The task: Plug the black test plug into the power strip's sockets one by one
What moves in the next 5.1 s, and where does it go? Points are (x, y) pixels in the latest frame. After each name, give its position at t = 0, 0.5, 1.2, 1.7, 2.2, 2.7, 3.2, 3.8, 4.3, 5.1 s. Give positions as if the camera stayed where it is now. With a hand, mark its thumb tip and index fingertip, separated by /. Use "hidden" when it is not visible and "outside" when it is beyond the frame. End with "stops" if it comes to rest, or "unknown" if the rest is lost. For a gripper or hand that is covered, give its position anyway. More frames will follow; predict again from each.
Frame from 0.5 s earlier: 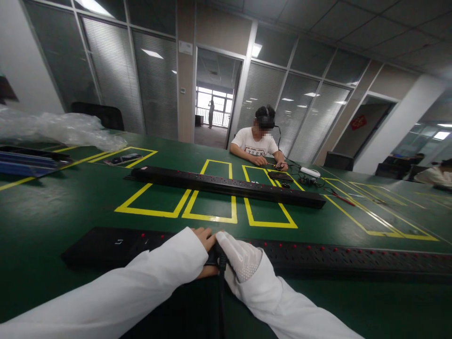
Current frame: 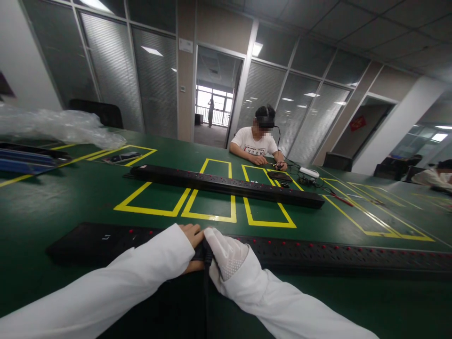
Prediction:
black test plug with cable: (206, 252) (188, 251) (188, 251) (189, 251) (189, 251) (188, 251) (190, 248) (191, 245) (189, 251) (189, 250)
long black power strip with red lights: (256, 254) (246, 250) stops
left hand: (202, 259)/(209, 229) (188, 258)/(197, 226) (187, 259)/(195, 228) (187, 259)/(191, 233) (184, 263)/(191, 235) (184, 259)/(197, 228) (189, 259)/(195, 228) (189, 250)/(189, 236) (189, 258)/(195, 230) (188, 252)/(197, 227)
right hand: (207, 261)/(205, 237) (187, 261)/(187, 239) unknown

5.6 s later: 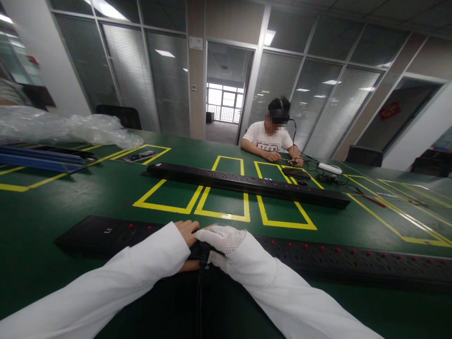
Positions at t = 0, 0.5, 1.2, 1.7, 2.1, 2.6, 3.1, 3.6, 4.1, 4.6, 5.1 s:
black test plug with cable: (203, 250) (205, 248) (206, 248) (206, 247) (205, 248) (205, 248) (204, 249) (203, 249) (204, 249) (209, 241) (242, 224)
left hand: (203, 259)/(207, 228) (202, 250)/(201, 234) (202, 257)/(201, 236) (201, 258)/(202, 234) (199, 250)/(203, 233) (201, 253)/(202, 234) (201, 253)/(203, 233) (199, 242)/(204, 233) (199, 245)/(204, 232) (202, 248)/(201, 235) (205, 262)/(215, 225)
right hand: (208, 255)/(196, 233) (211, 250)/(197, 230) (213, 248)/(200, 231) (210, 250)/(197, 232) (210, 251)/(196, 233) (211, 250)/(196, 233) (210, 251)/(197, 233) (210, 255)/(198, 233) (207, 255)/(197, 235) (208, 243)/(204, 224) (242, 219)/(239, 211)

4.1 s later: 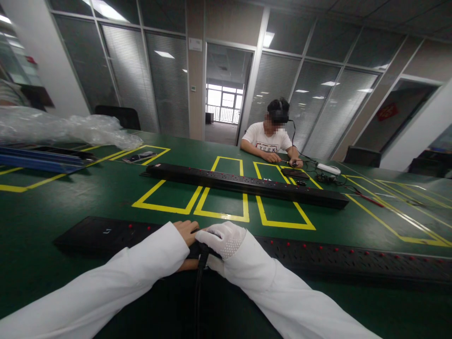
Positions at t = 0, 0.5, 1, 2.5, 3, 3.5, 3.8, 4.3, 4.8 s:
black test plug with cable: (203, 249) (209, 241) (241, 224) (210, 229) (210, 233) (204, 244) (199, 253) stops
long black power strip with red lights: (261, 255) (261, 255) (261, 255) (241, 257) (239, 258) (235, 254) (232, 252) stops
left hand: (198, 246)/(203, 232) (202, 248)/(201, 235) (204, 262)/(215, 225) (202, 265)/(207, 230) (200, 258)/(210, 234) unknown
right hand: (207, 255)/(197, 235) (208, 243)/(204, 224) (241, 219)/(238, 211) (207, 229)/(204, 218) (203, 233)/(201, 220) (201, 245)/(200, 223) (205, 250)/(197, 231) (209, 257)/(197, 233) (210, 259)/(199, 233)

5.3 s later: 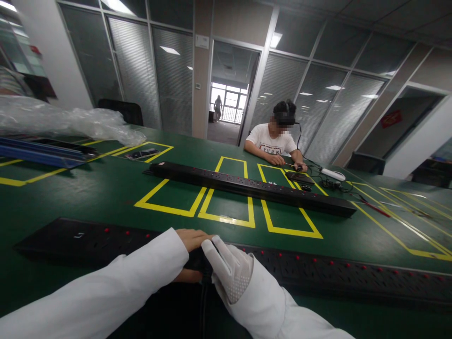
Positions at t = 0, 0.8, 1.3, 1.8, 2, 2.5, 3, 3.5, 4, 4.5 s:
left hand: (201, 277)/(218, 237) (203, 273)/(217, 237) (199, 272)/(217, 236) (199, 272)/(218, 237) (198, 272)/(218, 237) (200, 271)/(217, 236) (201, 271)/(218, 237) (200, 268)/(218, 236) (200, 270)/(218, 236) (201, 272)/(218, 238)
right hand: (217, 267)/(206, 241) (208, 265)/(202, 246) (210, 263)/(202, 246) (209, 264)/(203, 248) (210, 263)/(203, 247) (209, 263)/(204, 248) stops

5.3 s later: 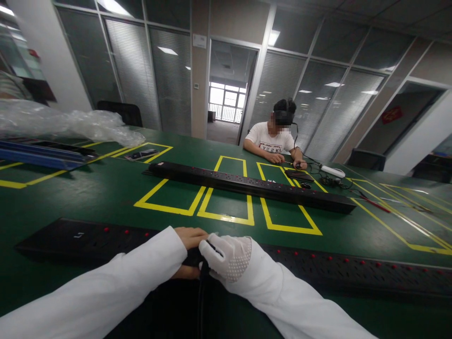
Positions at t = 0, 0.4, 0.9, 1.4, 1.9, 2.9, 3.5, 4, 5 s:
black test plug with cable: (205, 261) (205, 259) (203, 262) (205, 260) (206, 258) (217, 243) (275, 241) (268, 239) (214, 244)
long black power strip with red lights: (242, 264) (242, 264) (242, 264) (242, 264) (242, 264) (245, 264) (251, 267) (248, 267) (232, 265)
left hand: (198, 271)/(216, 237) (199, 272)/(214, 239) (200, 269)/(214, 239) (201, 271)/(212, 241) (203, 269)/(212, 242) (203, 271)/(215, 242) (226, 278)/(232, 234) (225, 275)/(229, 235) (211, 272)/(214, 237)
right hand: (205, 260)/(203, 245) (206, 260)/(202, 244) (205, 258)/(201, 247) (207, 260)/(202, 244) (204, 260)/(204, 247) (215, 246)/(211, 230) (276, 223)/(269, 227) (270, 222)/(262, 227) (212, 246)/(205, 230)

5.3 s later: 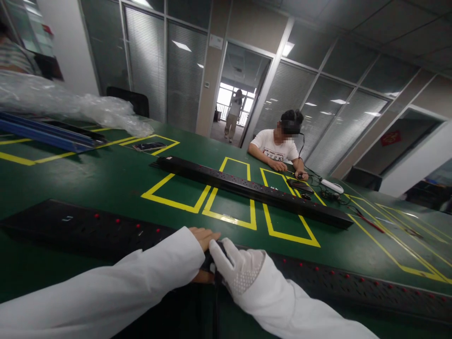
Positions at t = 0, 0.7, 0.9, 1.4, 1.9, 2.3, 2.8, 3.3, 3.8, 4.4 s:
black test plug with cable: (222, 251) (217, 267) stops
left hand: (209, 275)/(221, 236) (208, 246)/(225, 236) (207, 247)/(224, 237) (207, 245)/(224, 237) (207, 245)/(224, 237) (206, 244)/(224, 237) (207, 244)/(224, 237) (206, 246)/(225, 236) (206, 247)/(222, 237) (202, 243)/(222, 237)

